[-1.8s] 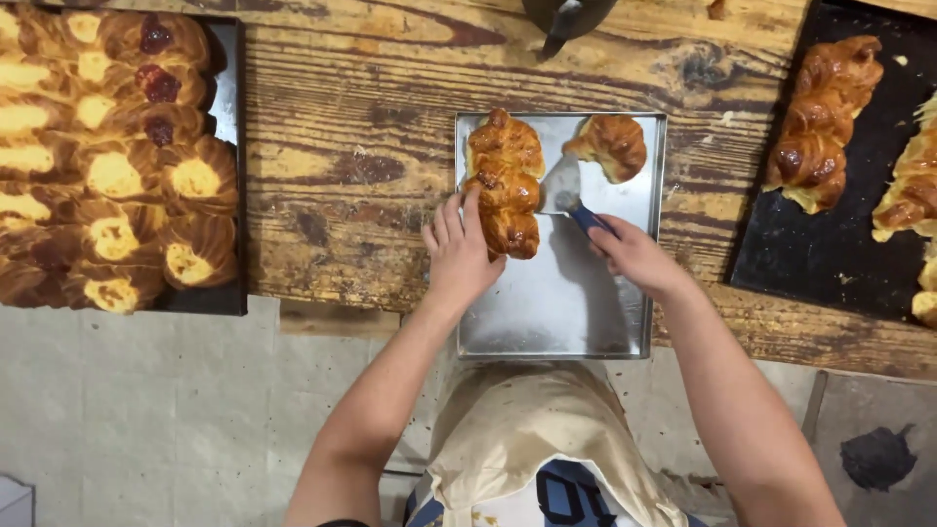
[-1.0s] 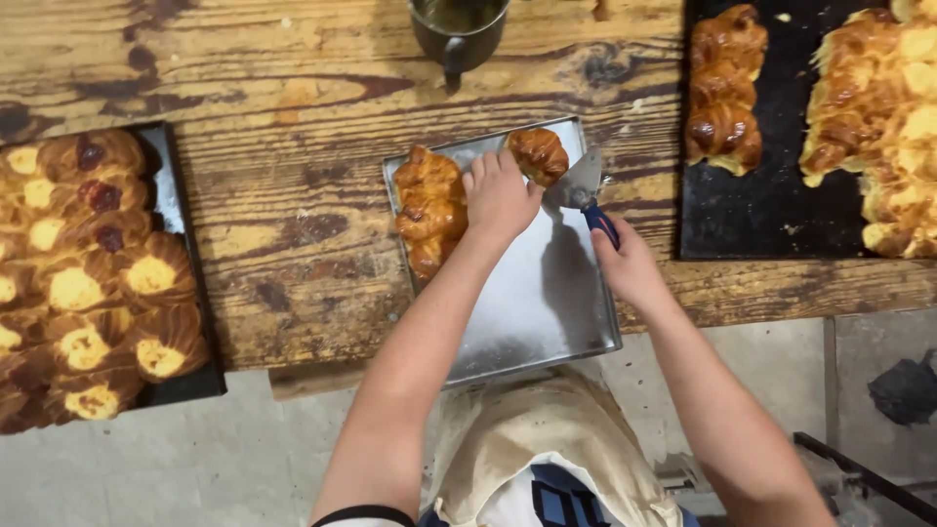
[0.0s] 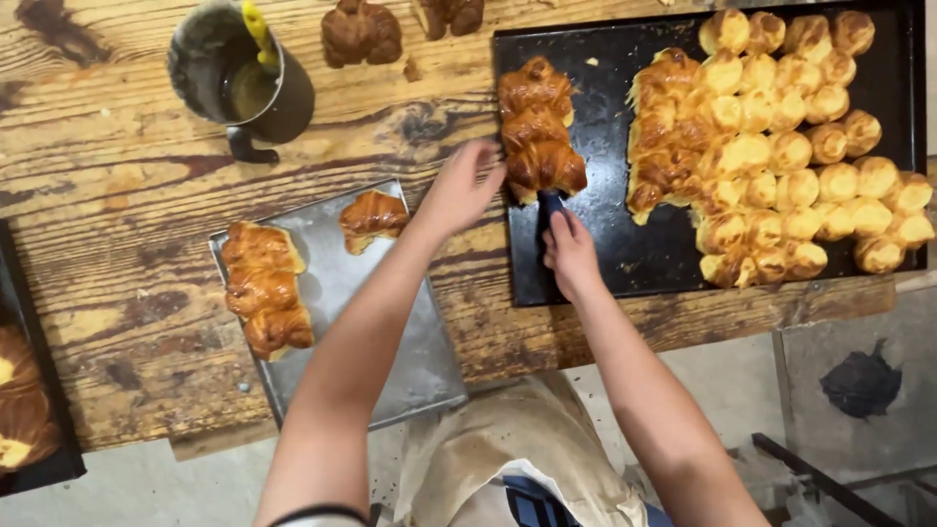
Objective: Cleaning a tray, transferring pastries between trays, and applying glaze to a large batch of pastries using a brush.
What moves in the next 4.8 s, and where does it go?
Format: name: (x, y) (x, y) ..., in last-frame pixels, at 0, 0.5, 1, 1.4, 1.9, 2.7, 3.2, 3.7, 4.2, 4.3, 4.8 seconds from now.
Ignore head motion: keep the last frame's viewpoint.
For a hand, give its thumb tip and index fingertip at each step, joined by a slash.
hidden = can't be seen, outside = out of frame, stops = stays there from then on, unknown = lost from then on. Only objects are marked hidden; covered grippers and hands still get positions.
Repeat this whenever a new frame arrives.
blue-handled metal scraper: (550, 202) (571, 198) (563, 187) (597, 205) (524, 338) (374, 339) (435, 366) (487, 257) (486, 243) stops
single glazed croissant: (373, 220) (373, 220) (373, 220) (373, 220) (373, 220) (373, 220) (373, 220) (373, 220) (376, 214) (376, 213) (353, 215)
strip of three glazed croissants: (539, 129) (549, 135) (544, 131) (573, 136) (459, 301) (319, 282) (313, 284) (351, 283) (349, 290) (349, 288) (329, 278)
left hand: (504, 171)/(495, 158) (568, 47)/(534, 45) (563, 51)/(533, 42) (584, 39)/(564, 52) (403, 251)/(401, 254) (346, 337)/(310, 273) (347, 337)/(309, 285) (355, 236)/(339, 203) (348, 243)/(337, 226) (352, 245)/(340, 228) (309, 259)/(280, 218)
right hand: (556, 218)/(551, 215) (582, 207)/(575, 206) (564, 186)/(558, 191) (593, 201)/(592, 214) (520, 343)/(512, 340) (362, 348)/(366, 351) (441, 380)/(448, 370) (483, 297)/(501, 275) (395, 243)/(394, 205) (396, 238)/(391, 201) (355, 257)/(334, 220)

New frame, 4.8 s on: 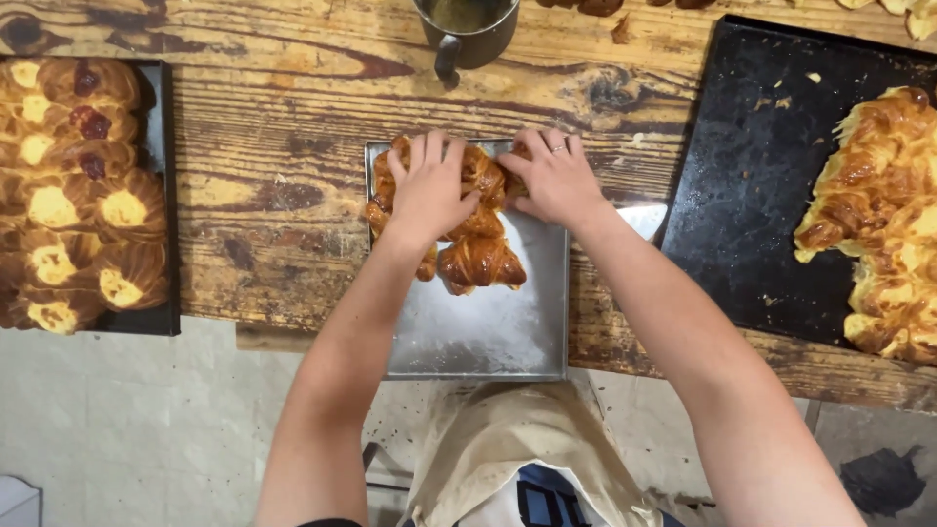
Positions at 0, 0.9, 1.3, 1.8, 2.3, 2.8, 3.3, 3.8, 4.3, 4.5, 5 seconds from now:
blue-handled metal scraper: (641, 227) (641, 227) (641, 227) (641, 227) (628, 248) (623, 246) (619, 266) (815, 287) (815, 252) (816, 252) (803, 240)
single glazed croissant: (523, 164) (508, 160) (514, 157) (541, 166) stops
pair of glazed croissants: (843, 205) (843, 205) (843, 205) (843, 205) (843, 205) (843, 205) (843, 205) (843, 205) (852, 203) (863, 205) (853, 199)
left hand: (478, 195)/(462, 145) (446, 203)/(436, 176) (456, 203)/(442, 172) (450, 287)/(438, 243) (479, 305)/(459, 262) (585, 351)/(580, 325) (621, 370)/(612, 353) (686, 346)/(677, 328) (854, 217)/(845, 194) (894, 175)/(863, 144) (897, 135)/(869, 141)
right hand: (514, 206)/(508, 163) (471, 188)/(487, 146) (479, 187)/(494, 148) (512, 282)/(527, 261) (599, 293)/(627, 276) (623, 290)/(651, 271) (655, 308)/(664, 283) (831, 319)/(828, 308) (835, 269)/(833, 260) (846, 258)/(836, 247) (834, 237)/(833, 230)

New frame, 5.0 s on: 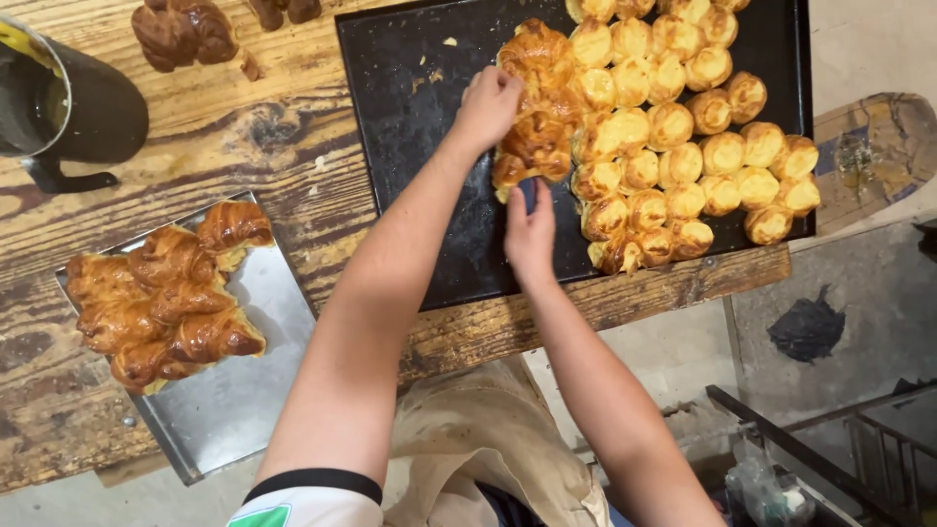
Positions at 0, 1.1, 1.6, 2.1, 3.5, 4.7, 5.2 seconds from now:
blue-handled metal scraper: (527, 189) (486, 246) (321, 416) (190, 437) (159, 469) (425, 337) (404, 338)
pair of glazed croissants: (533, 141) (491, 186) (368, 316) (262, 290) (268, 297) stops
left hand: (518, 76)/(515, 84) (469, 146)/(460, 150) (325, 327)/(311, 310) (258, 362)/(199, 334) (280, 343)/(231, 322) (271, 436)/(264, 421) (325, 438)/(320, 422)
right hand: (516, 189)/(532, 176) (482, 260)/(496, 236) (412, 378)/(415, 343) (290, 359)/(301, 332) (340, 375)/(345, 339) (484, 296)/(497, 273) (478, 295)/(492, 273)

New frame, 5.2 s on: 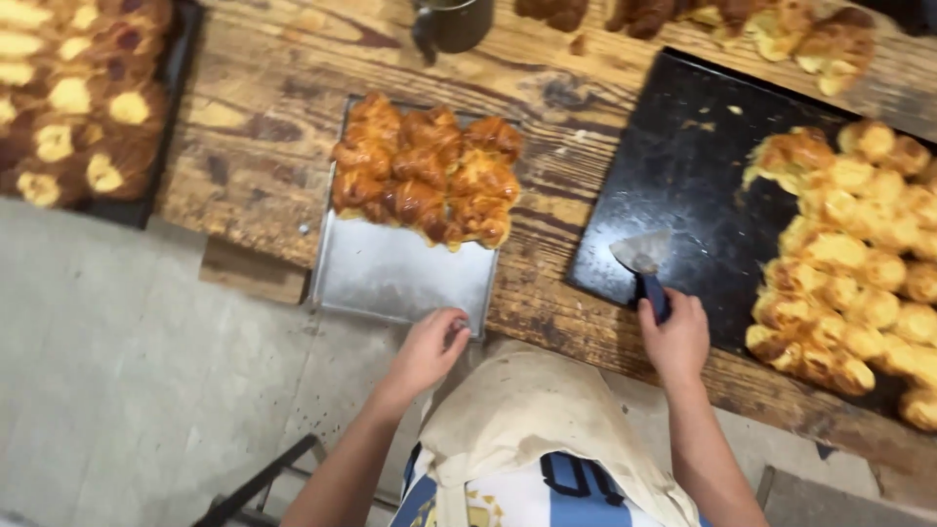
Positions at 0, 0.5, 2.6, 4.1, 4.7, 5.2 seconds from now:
blue-handled metal scraper: (646, 269) (641, 264) (778, 183) (446, 231) (601, 246) (585, 238)
small silver tray: (414, 218) (414, 218) (389, 227) (428, 221) (407, 220) (415, 227)
single golden croissant: (789, 158) (789, 158) (783, 165) (478, 185) (460, 188) (460, 188)
left hand: (467, 328)/(467, 315) (447, 331)/(448, 323) (319, 297)/(313, 308) (301, 285)/(286, 278) (309, 260)/(315, 276) (316, 274)/(326, 277)
right hand: (645, 302)/(666, 292) (639, 297)/(664, 284) (769, 196)/(768, 196) (459, 260)/(468, 245) (585, 270)/(603, 271) (495, 303)/(508, 287)

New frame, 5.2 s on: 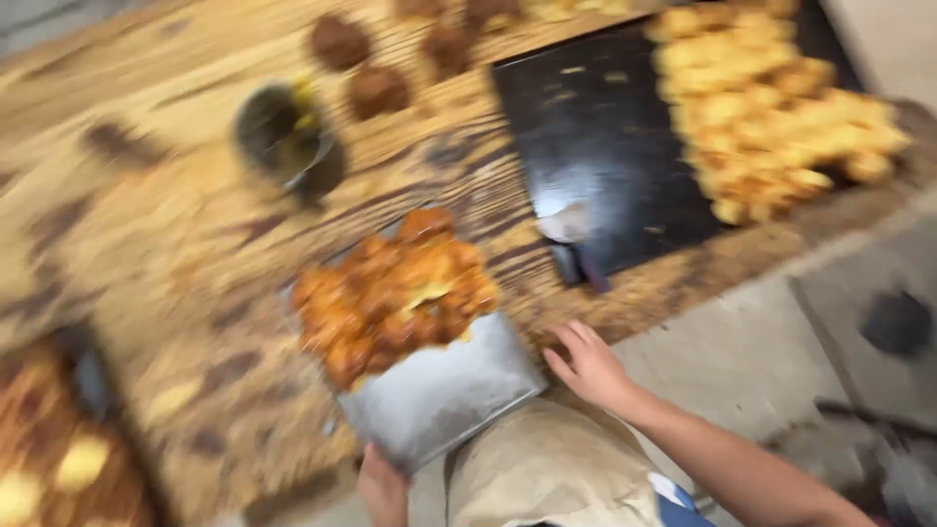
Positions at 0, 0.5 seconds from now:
small silver tray: (414, 337) (400, 359)
left hand: (375, 450)/(383, 443) (341, 480)/(373, 481)
right hand: (549, 347)/(547, 326) (512, 388)/(496, 348)

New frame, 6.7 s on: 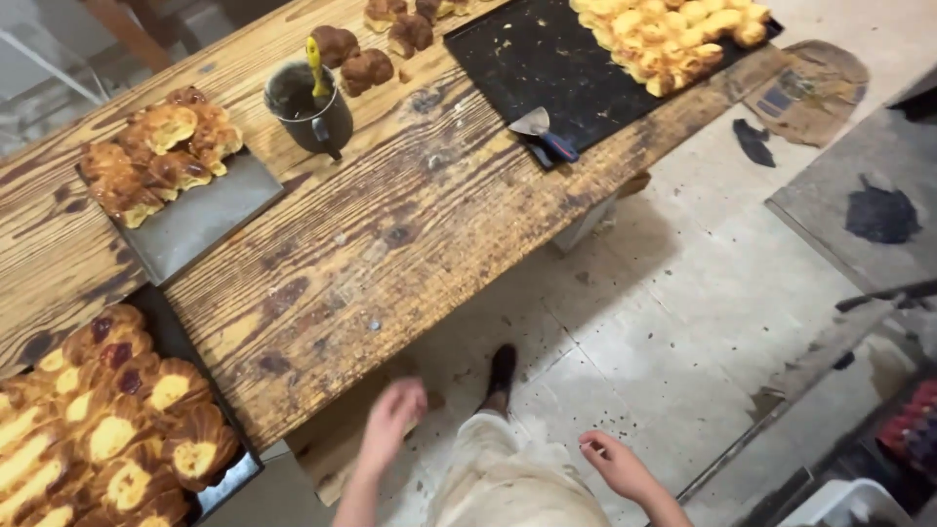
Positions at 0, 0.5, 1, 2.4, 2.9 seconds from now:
dark metal glaze pot: (309, 107) (309, 107) (322, 103) (622, 38) (674, 32)
yellow-handled pastry brush: (316, 69) (316, 69) (329, 56) outside outside
left hand: (415, 394)/(422, 386) (322, 148)/(309, 160) (310, 153)/(307, 137) (618, 94)/(629, 101) (667, 91)/(677, 95)

